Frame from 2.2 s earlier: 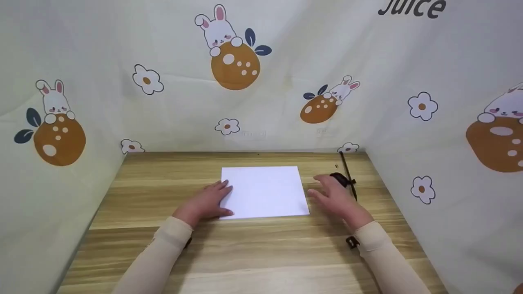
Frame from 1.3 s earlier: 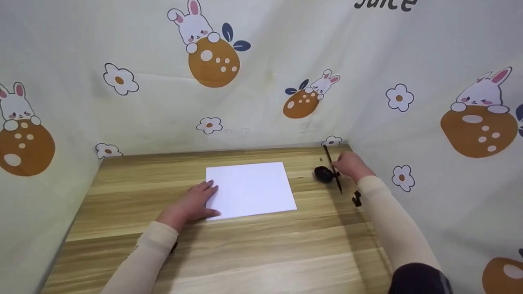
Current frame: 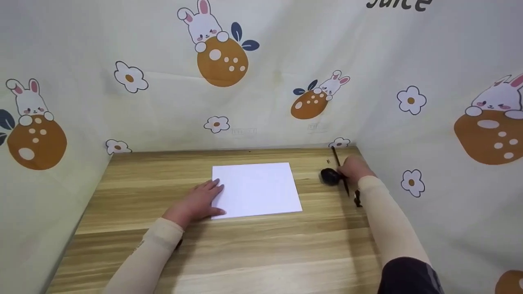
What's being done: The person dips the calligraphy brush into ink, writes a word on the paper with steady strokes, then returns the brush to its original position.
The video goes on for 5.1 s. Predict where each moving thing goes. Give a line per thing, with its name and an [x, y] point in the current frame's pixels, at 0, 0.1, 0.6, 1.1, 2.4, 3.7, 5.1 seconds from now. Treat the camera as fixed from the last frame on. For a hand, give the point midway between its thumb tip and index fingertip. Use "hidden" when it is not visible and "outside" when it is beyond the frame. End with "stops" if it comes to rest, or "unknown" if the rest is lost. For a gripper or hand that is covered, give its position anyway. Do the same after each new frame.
black calligraphy brush: [341, 171] [341, 170] [345, 164] [344, 157] [349, 145] [348, 150] [352, 148]
right hand: [340, 174] [341, 174] [344, 168] [339, 160] [338, 157] [339, 160] [342, 156]

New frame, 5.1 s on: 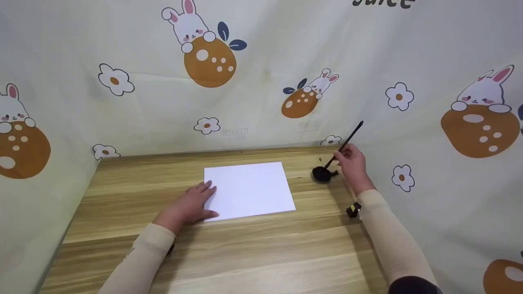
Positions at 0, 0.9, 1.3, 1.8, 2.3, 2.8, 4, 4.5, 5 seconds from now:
black calligraphy brush: [343, 145] [345, 146] [347, 145] [347, 141] [319, 140] [277, 145] [230, 152] [227, 156] [226, 159]
right hand: [333, 154] [336, 153] [339, 152] [335, 147] [307, 147] [266, 153] [223, 161] [220, 165] [218, 168]

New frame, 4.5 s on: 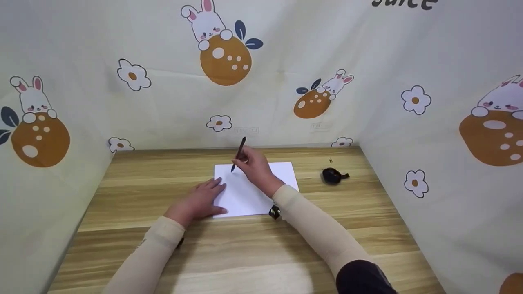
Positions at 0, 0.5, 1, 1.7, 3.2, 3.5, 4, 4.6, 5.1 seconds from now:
black calligraphy brush: [238, 154] [236, 157] [235, 160] [235, 165] [241, 154] [241, 149] [241, 151] [243, 153] [244, 156]
right hand: [230, 162] [229, 166] [229, 170] [228, 177] [232, 164] [233, 158] [233, 158] [235, 162] [236, 167]

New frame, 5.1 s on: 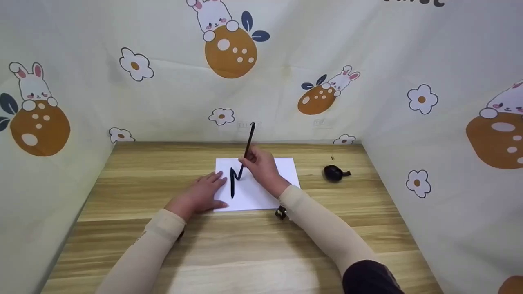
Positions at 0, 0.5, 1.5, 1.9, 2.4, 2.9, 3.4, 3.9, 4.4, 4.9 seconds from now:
black calligraphy brush: [246, 151] [245, 156] [244, 159] [244, 156] [245, 149] [246, 142] [248, 140] [251, 137] [254, 141] [254, 146]
right hand: [238, 161] [237, 168] [237, 170] [236, 166] [237, 159] [239, 152] [241, 148] [243, 146] [245, 149] [245, 154]

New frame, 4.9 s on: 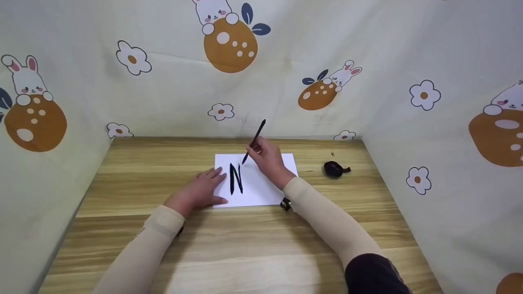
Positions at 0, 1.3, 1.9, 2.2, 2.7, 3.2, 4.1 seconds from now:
black calligraphy brush: [253, 142] [253, 151] [254, 159] [255, 162] [257, 161] [257, 156] [256, 144]
right hand: [245, 150] [245, 160] [246, 170] [247, 174] [247, 174] [249, 169] [249, 154]

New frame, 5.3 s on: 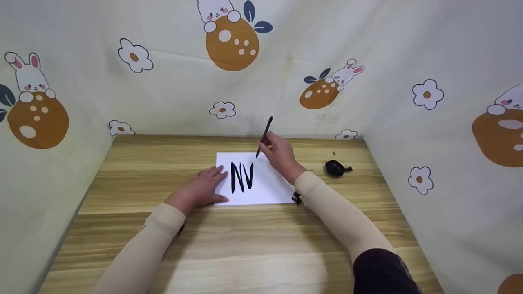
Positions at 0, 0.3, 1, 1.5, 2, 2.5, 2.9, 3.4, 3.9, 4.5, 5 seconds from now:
black calligraphy brush: [264, 137] [263, 141] [262, 146] [262, 151] [262, 157] [263, 163] [266, 164] [274, 154] [272, 149] [271, 149] [271, 156]
right hand: [256, 145] [257, 148] [255, 156] [255, 162] [255, 169] [256, 175] [257, 176] [263, 163] [263, 157] [262, 157] [262, 163]

